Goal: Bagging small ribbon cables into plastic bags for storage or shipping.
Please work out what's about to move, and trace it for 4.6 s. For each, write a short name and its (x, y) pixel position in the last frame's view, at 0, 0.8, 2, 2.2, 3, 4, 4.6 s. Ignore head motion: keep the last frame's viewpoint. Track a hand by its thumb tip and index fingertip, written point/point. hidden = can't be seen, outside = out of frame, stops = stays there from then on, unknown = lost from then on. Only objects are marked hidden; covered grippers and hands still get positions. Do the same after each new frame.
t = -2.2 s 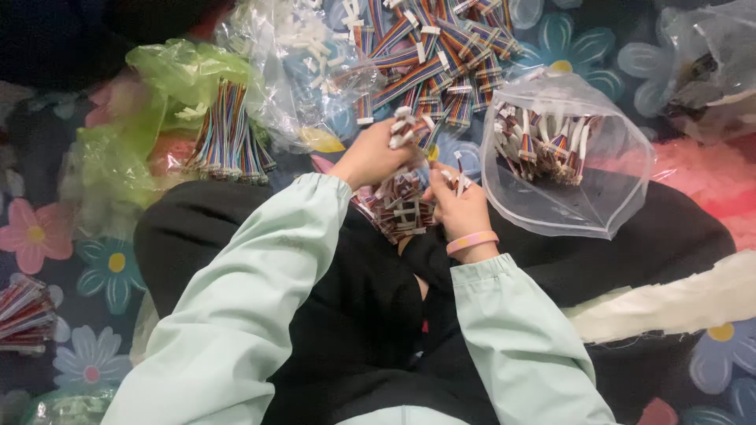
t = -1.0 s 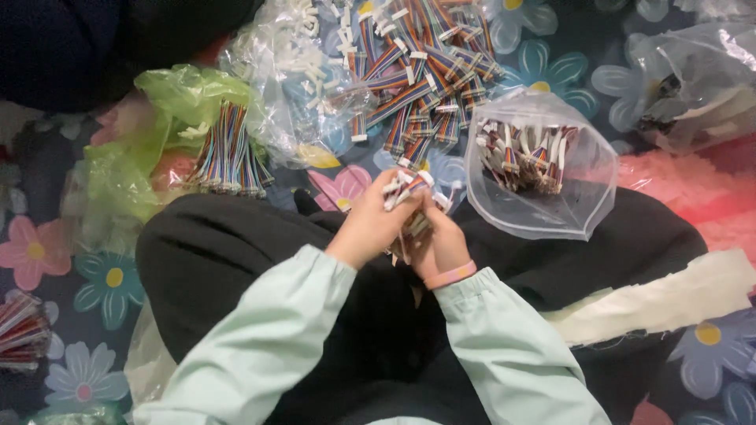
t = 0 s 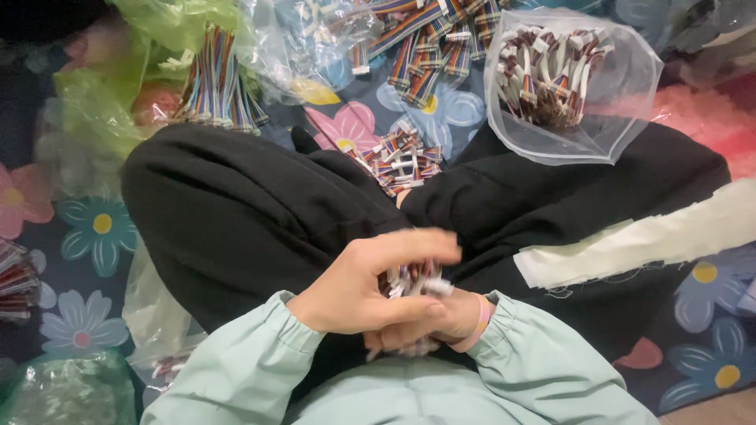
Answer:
bundle of small ribbon cables with white connectors: (411, 295) (446, 262) (454, 254) (454, 256) (457, 250) (452, 239) (461, 238)
left hand: (435, 312)/(449, 260) (412, 179)/(417, 134) (418, 154)/(423, 163) (437, 96)/(437, 99) (422, 173)/(434, 157) (435, 183)/(427, 194) (435, 184)/(426, 201)
right hand: (392, 341)/(383, 331) (429, 275)/(432, 261) (428, 234)/(421, 234) (427, 235)/(422, 235) (444, 218)/(427, 209) (420, 234)/(427, 214) (420, 228)/(428, 214)

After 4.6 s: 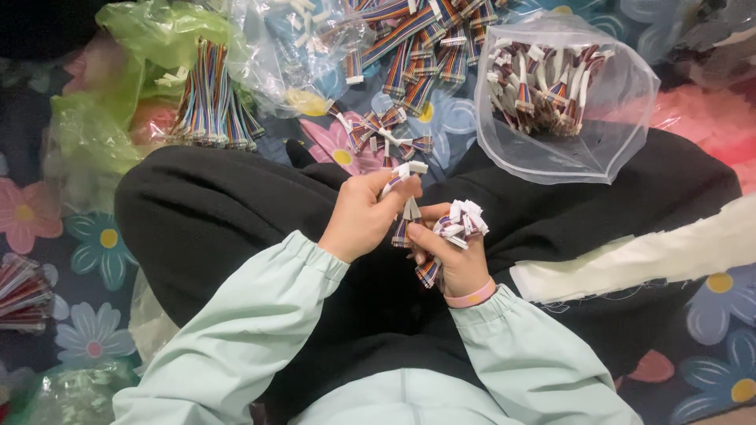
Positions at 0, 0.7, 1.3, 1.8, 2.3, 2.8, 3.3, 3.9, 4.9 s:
bundle of small ribbon cables with white connectors: (452, 236) (455, 238) (427, 250) (426, 268) (468, 234) (462, 251) (460, 243) (471, 243) (465, 248)
left hand: (419, 184)/(412, 202) (436, 208)/(429, 200) (378, 107)/(389, 125) (392, 186)/(395, 183) (389, 223)/(411, 214) (377, 240)/(392, 212) (382, 259)/(386, 244) (398, 248)/(396, 211) (375, 236)/(384, 233)
right hand: (410, 229)/(418, 215) (416, 228)/(424, 213) (391, 255)/(390, 236) (391, 269)/(390, 255) (441, 210)/(438, 206) (419, 252)/(424, 235) (420, 235)/(426, 229) (436, 242)/(436, 224) (422, 253)/(427, 235)

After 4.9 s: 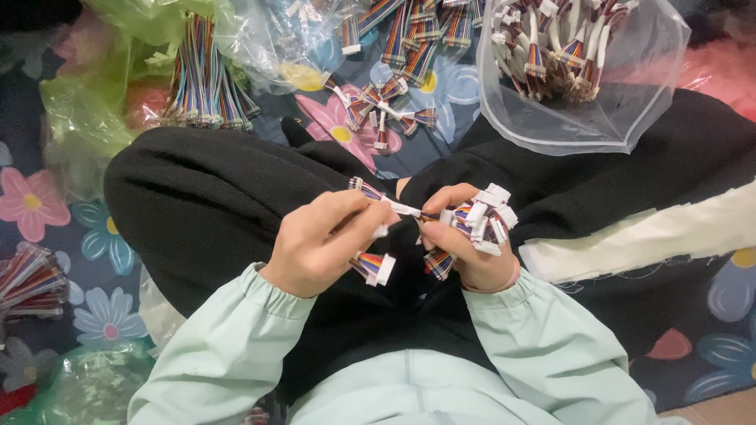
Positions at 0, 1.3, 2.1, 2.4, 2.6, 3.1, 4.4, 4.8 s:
bundle of small ribbon cables with white connectors: (475, 226) (454, 226) (475, 215) (474, 214) (471, 214) (472, 210) (462, 219) (465, 207)
left hand: (379, 210)/(389, 208) (383, 230)/(391, 211) (402, 71)/(407, 59) (400, 125)/(399, 129) (419, 103)/(417, 87) (404, 109)/(400, 108) (424, 157)/(418, 159) (425, 164)/(432, 151)
right hand: (428, 230)/(434, 210) (406, 243)/(408, 224) (431, 204)/(429, 176) (430, 203)/(432, 167) (426, 204)/(427, 172) (429, 197)/(431, 172) (428, 207)/(431, 194) (425, 200)/(431, 184)

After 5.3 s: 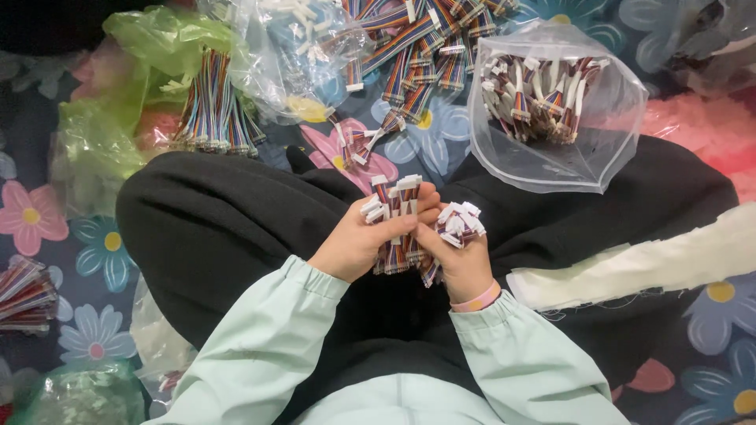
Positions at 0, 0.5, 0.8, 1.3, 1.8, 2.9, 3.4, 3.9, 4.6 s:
bundle of small ribbon cables with white connectors: (452, 234) (456, 235) (450, 233) (456, 235) (451, 240) (446, 254) (449, 261) (449, 260) (463, 253)
left hand: (418, 218)/(427, 187) (418, 200)/(423, 209) (433, 193)/(438, 196) (432, 212)/(436, 200) (415, 194)/(425, 203) (421, 242)/(424, 181) (350, 152)/(341, 145) (363, 145)/(377, 148) (388, 161)/(385, 147)
right hand: (409, 230)/(425, 210) (416, 222)/(423, 203) (404, 240)/(422, 207) (405, 239)/(425, 202) (402, 240)/(425, 202) (421, 262)/(413, 228) (418, 263)/(417, 227) (424, 260)/(431, 210) (437, 239)/(450, 202)

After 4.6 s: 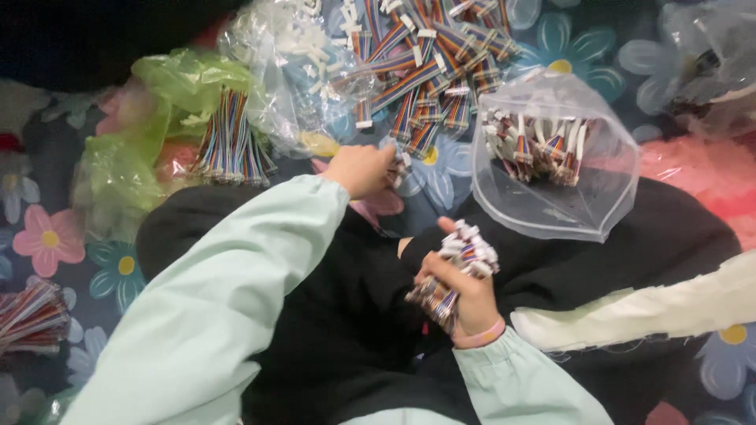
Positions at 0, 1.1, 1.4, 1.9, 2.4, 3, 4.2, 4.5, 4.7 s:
bundle of small ribbon cables with white connectors: (456, 272) (440, 256) (430, 267) (426, 281) (429, 278) (499, 167) (501, 138) (498, 136) (498, 130)
clear zip bag of ribbon cables: (553, 157) (553, 157) (553, 157) (553, 157) (553, 157) (519, 110) (509, 120) stops
left hand: (384, 176)/(382, 162) (407, 253)/(418, 225) (424, 259)/(408, 202) (424, 274)/(418, 229) (438, 301)/(428, 219) (453, 156)/(464, 106) (465, 191)/(475, 97) (461, 186)/(472, 95) (464, 187)/(470, 90)
right hand: (430, 258)/(443, 220) (428, 255)/(434, 205) (429, 269)/(421, 237) (438, 262)/(412, 256) (427, 279)/(421, 244) (478, 208)/(479, 153) (464, 120)/(476, 96) (455, 103)/(486, 82) (444, 151)/(467, 100)

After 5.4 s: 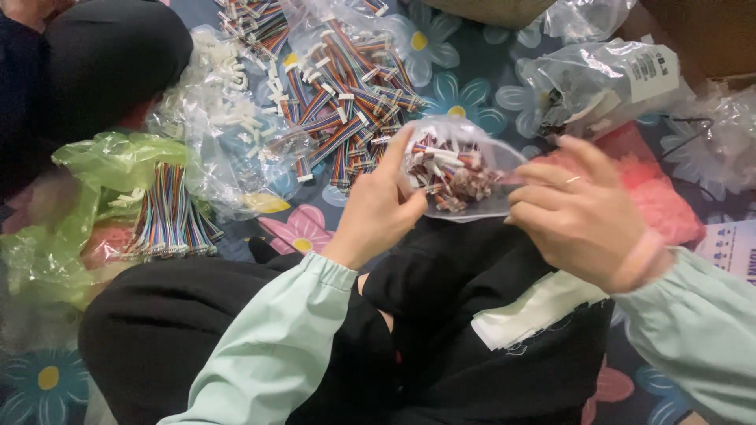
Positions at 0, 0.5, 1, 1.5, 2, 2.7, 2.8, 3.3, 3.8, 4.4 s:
clear zip bag of ribbon cables: (457, 169) (453, 166) (442, 177) (424, 187) (439, 197) (444, 218) (445, 218) (457, 206) stops
left hand: (417, 197)/(410, 128) (410, 193)/(403, 124) (421, 177)/(415, 176) (412, 162)/(408, 164) (430, 188)/(419, 185) (442, 210)/(441, 215) (451, 205)/(440, 213) (452, 193)/(473, 179) (429, 219)/(438, 206) (464, 206)/(478, 175)
right hand: (519, 205)/(515, 211) (511, 183)/(502, 190) (502, 191)/(487, 193) (489, 202)/(477, 203) (493, 216)/(473, 186) (468, 210)/(471, 208) (471, 210)/(472, 208) (481, 261)/(477, 190) (503, 224)/(499, 222) (506, 223)/(499, 221)

